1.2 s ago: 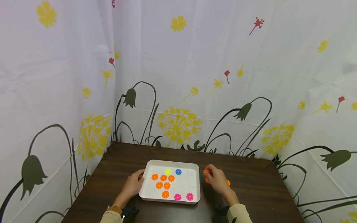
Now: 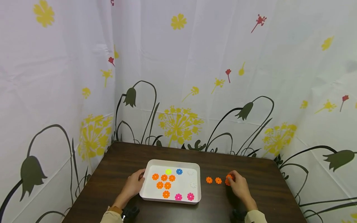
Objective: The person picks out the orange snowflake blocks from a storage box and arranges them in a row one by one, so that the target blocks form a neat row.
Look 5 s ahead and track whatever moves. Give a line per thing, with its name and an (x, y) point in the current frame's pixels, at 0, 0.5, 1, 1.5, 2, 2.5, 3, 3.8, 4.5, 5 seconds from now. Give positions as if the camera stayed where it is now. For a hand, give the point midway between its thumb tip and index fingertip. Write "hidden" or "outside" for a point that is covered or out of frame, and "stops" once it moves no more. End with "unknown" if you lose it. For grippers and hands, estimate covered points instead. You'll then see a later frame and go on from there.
orange snowflake block: (229, 178) (236, 180) (238, 183) stops
right hand: (220, 175) (227, 177) (229, 181) (228, 180) (228, 179) (227, 177) (207, 167) (187, 164) (172, 165) (168, 171)

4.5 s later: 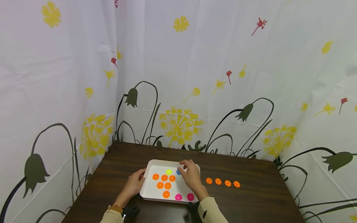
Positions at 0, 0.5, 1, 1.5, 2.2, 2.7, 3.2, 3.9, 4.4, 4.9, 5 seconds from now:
orange snowflake block: (172, 178) (172, 178) (172, 178) (173, 180) (183, 170) (197, 169) (208, 169) (222, 172) (232, 176) (243, 181) (245, 181)
right hand: (172, 165) (168, 171) (164, 178) (165, 179) (173, 169) (187, 167) (198, 167) (212, 169) (222, 173) (234, 176) (235, 177)

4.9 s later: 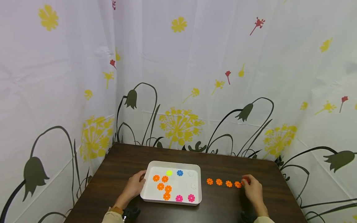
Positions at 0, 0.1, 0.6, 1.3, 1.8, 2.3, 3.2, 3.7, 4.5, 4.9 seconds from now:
orange snowflake block: (244, 181) (246, 181) (251, 184) (247, 185) stops
right hand: (235, 177) (236, 177) (241, 180) (237, 181) (238, 181) (240, 180) (205, 167) (184, 169) (166, 179) (159, 189)

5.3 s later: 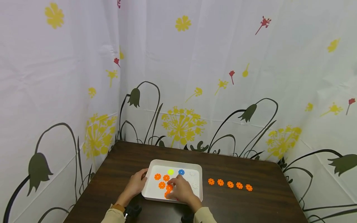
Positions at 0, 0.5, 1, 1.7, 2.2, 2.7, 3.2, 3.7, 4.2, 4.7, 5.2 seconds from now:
orange snowflake block: (170, 188) (171, 188) (172, 188) (182, 180) (196, 173) (209, 175) (213, 185) (212, 189) stops
right hand: (161, 189) (162, 188) (163, 187) (173, 179) (186, 171) (199, 174) (203, 183) (202, 187) (202, 188) (201, 184) (188, 176)

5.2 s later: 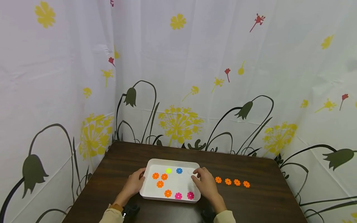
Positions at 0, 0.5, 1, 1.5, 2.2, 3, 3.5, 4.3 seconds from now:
orange snowflake block: (168, 193) (168, 193) (168, 193) (168, 194) (169, 194) (185, 178) (209, 176) (219, 187)
right hand: (186, 175) (175, 175) (161, 186) (159, 191) (161, 192) (175, 178) (199, 175) (210, 185)

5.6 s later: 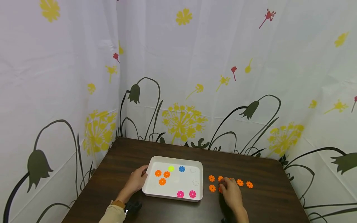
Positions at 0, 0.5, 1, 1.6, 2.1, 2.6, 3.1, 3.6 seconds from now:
right hand: (212, 182) (205, 171) (190, 164) (180, 165) (172, 167) (162, 169) (158, 175) (160, 176)

